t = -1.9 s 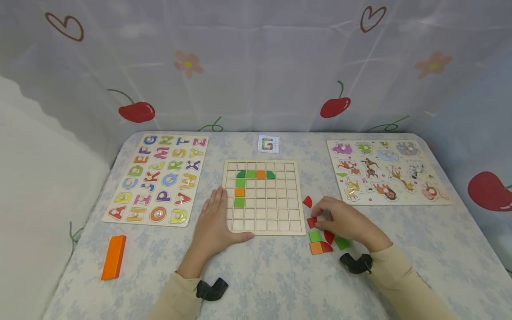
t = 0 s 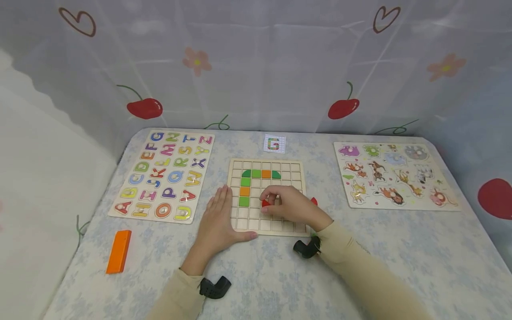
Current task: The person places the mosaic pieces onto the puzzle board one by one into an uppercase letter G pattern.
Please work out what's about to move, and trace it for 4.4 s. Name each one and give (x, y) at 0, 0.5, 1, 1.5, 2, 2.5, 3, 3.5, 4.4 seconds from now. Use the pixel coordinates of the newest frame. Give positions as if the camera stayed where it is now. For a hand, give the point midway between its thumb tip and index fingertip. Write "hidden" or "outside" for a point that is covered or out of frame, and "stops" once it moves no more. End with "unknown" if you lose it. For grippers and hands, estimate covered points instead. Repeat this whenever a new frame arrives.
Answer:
red quarter-circle mosaic piece: (266, 204) (245, 209) stops
green square mosaic piece: (319, 238) (319, 238) (319, 238) (319, 238) (319, 238) (319, 238) (323, 230) (317, 218) (257, 210)
right hand: (264, 208) (246, 209) (243, 210) (245, 214) (276, 209) (320, 229) (323, 232) (316, 221) (258, 212)

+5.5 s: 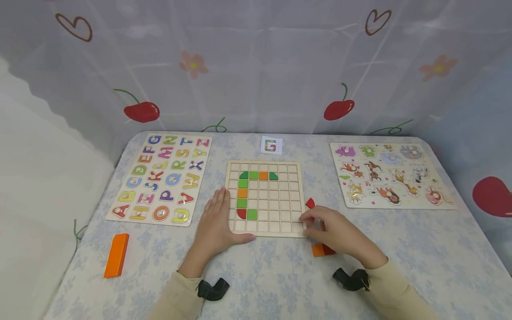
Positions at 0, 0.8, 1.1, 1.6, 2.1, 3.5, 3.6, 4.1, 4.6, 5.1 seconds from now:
orange square mosaic piece: (318, 250) (321, 247) (309, 228) (274, 215) (263, 214) stops
red quarter-circle mosaic piece: (310, 203) (310, 203) (310, 203) (310, 203) (310, 203) (315, 206) (315, 207) (283, 211) (273, 214) (274, 216)
right hand: (302, 228) (322, 248) (310, 229) (276, 216) (265, 215) (316, 210) (315, 209) (284, 213) (274, 216) (274, 220)

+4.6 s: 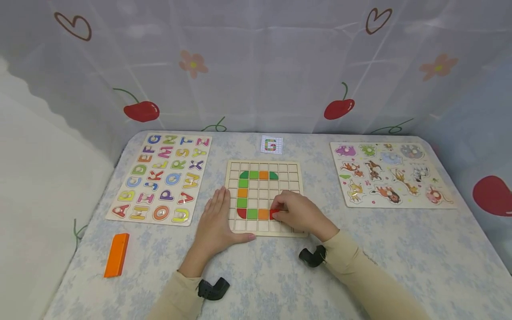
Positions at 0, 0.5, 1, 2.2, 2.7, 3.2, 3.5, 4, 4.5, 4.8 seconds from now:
green square mosaic piece: (346, 243) (346, 243) (346, 243) (345, 234) (324, 208) (293, 199) (282, 202) (274, 203) stops
right hand: (275, 216) (275, 220) (310, 216) (346, 234) (325, 209) (294, 200) (282, 202) (275, 205) (287, 205) (319, 209)

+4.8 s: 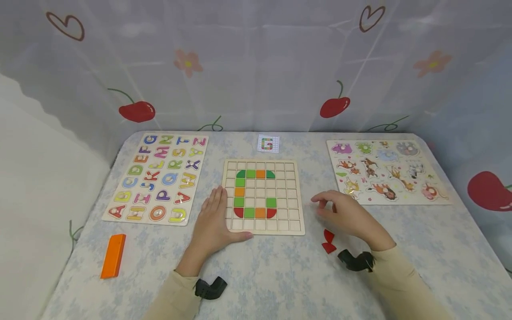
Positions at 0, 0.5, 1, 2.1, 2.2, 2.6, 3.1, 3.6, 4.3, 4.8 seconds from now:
red quarter-circle mosaic piece: (329, 236) (328, 236) (331, 228) (331, 221) (329, 218) (302, 200) (277, 191) (270, 191) stops
right hand: (316, 207) (328, 235) (332, 230) (331, 223) (329, 220) (303, 201) (278, 193) (271, 192) (280, 199) (314, 231)

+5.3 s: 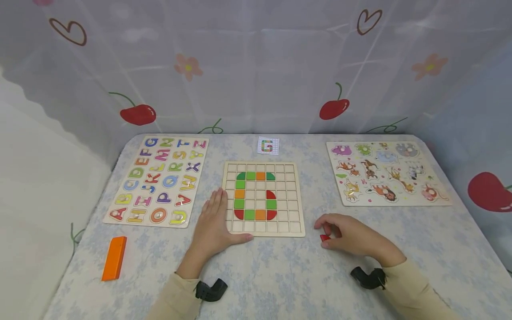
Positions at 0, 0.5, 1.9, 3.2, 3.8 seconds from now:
red quarter-circle mosaic piece: (325, 237) (325, 232) (321, 224) (264, 193) hidden
right hand: (321, 238) (326, 234) (323, 227) (265, 194) unknown

